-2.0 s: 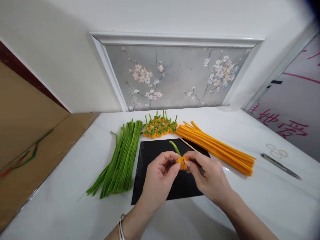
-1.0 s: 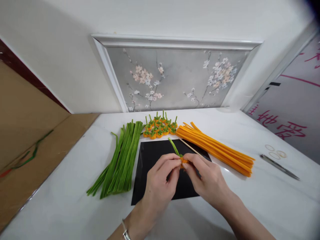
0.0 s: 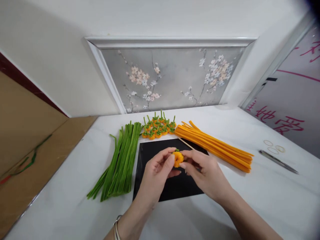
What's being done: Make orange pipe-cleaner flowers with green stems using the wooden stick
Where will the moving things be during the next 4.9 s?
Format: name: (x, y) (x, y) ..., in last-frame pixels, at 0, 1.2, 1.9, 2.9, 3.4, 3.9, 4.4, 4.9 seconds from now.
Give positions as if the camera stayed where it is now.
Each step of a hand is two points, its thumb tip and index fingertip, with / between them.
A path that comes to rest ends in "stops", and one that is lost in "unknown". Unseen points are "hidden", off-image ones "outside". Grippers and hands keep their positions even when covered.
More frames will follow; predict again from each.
orange pipe-cleaner flower with green stem: (178, 159) (170, 158) (176, 162) (176, 173) (180, 172) (180, 167) (177, 165) (177, 167)
left hand: (176, 156)/(177, 151) (169, 152)/(170, 152) (182, 163)/(181, 160) (178, 166)/(182, 163) (186, 170)/(183, 166) (185, 170)/(183, 161) (183, 165)/(183, 160) (185, 166)/(185, 161)
right hand: (183, 163)/(178, 157) (184, 164)/(179, 144) (187, 157)/(182, 161) (189, 160)/(183, 165) (187, 162)/(184, 166) (193, 157)/(186, 163) (187, 165)/(182, 167) (187, 165)/(181, 171)

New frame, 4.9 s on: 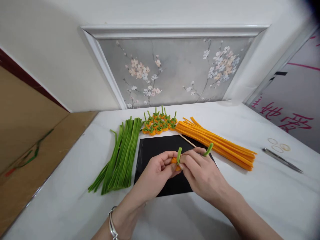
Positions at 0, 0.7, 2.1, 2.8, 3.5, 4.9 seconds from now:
orange pipe-cleaner flower with green stem: (176, 164) (178, 167) (176, 158) (172, 164) (169, 152) (180, 158)
left hand: (184, 163)/(185, 158) (184, 168)/(185, 160) (177, 168)/(176, 151) (173, 166)/(178, 165) (171, 151)/(173, 151) (173, 164)/(177, 154)
right hand: (186, 162)/(180, 167) (187, 163)/(182, 169) (184, 160)/(180, 166) (172, 166)/(171, 172) (187, 157)/(178, 151) (180, 161)/(181, 159)

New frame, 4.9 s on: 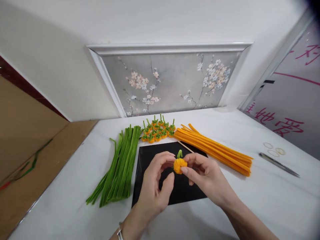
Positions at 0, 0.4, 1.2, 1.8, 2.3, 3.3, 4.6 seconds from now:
orange pipe-cleaner flower with green stem: (180, 165) (180, 166) (179, 167) (176, 168) (179, 170) (176, 168) (181, 172)
left hand: (173, 172)/(177, 162) (175, 169)/(179, 164) (175, 172)/(180, 164) (176, 171)/(182, 163) (177, 166)/(179, 167) (178, 167)/(180, 163) (180, 170)/(184, 165)
right hand: (180, 169)/(181, 166) (180, 168)/(183, 169) (184, 166)/(179, 168) (183, 168)/(178, 169) (186, 168)/(179, 170) (183, 168)/(180, 166) (181, 163)/(183, 173)

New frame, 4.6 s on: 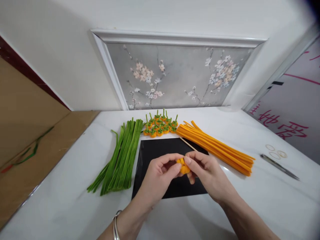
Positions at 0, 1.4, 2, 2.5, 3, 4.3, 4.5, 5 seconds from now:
orange pipe-cleaner flower with green stem: (183, 166) (183, 164) (185, 163) (184, 164) (183, 163) (181, 158) (180, 158) (179, 162)
left hand: (183, 164)/(186, 159) (182, 164)/(179, 154) (184, 167)/(189, 162) (182, 165)/(187, 161) (182, 164)/(181, 157) (173, 155)/(180, 152) (174, 153)/(179, 151) (180, 158)/(181, 157)
right hand: (184, 157)/(185, 167) (185, 161)/(184, 163) (187, 160)/(185, 164) (185, 162)/(183, 164) (185, 161)/(181, 162) (184, 159)/(182, 156) (185, 160)/(180, 154) (182, 165)/(174, 157)

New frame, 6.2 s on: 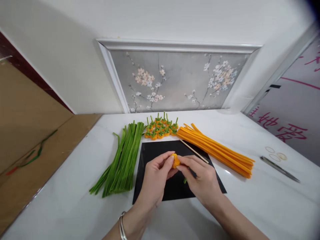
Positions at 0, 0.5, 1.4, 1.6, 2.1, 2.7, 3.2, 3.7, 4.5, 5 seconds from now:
orange pipe-cleaner flower with green stem: (175, 161) (172, 157) (181, 157) (177, 156) (180, 163) (175, 164) (179, 162) (180, 164) (180, 168) (181, 176)
left hand: (176, 156)/(176, 152) (171, 154)/(172, 149) (177, 159)/(180, 157) (176, 160)/(176, 155) (183, 166)/(184, 163) (177, 169)/(183, 154) (177, 163)/(184, 155) (179, 167)/(182, 153) (186, 169)/(184, 167) (185, 178)/(185, 175)
right hand: (182, 165)/(174, 160) (187, 157)/(182, 154) (192, 162)/(188, 168) (194, 163)/(187, 165) (191, 162)/(186, 165) (188, 163)/(184, 167) (182, 169)/(182, 172) (181, 164)/(184, 168) (181, 165)/(184, 168) (186, 170)/(185, 177)

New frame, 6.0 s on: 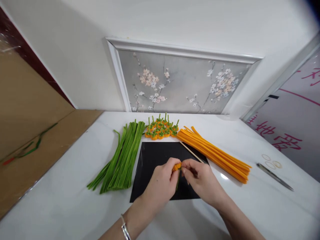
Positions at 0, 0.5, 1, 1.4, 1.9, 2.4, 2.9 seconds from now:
orange pipe-cleaner flower with green stem: (178, 167) (181, 175) (179, 164) (176, 162) (178, 163) (180, 162) (180, 161)
left hand: (176, 170)/(182, 165) (183, 176)/(183, 172) (184, 165)/(181, 159) (179, 162)/(180, 158) (181, 161)/(181, 161) (178, 160)/(180, 160) (178, 163)/(181, 158)
right hand: (183, 167)/(181, 173) (188, 165)/(182, 167) (189, 160)/(187, 165) (179, 170)/(181, 181) (181, 171)/(184, 180) (187, 170)/(186, 176) (182, 166)/(181, 170)

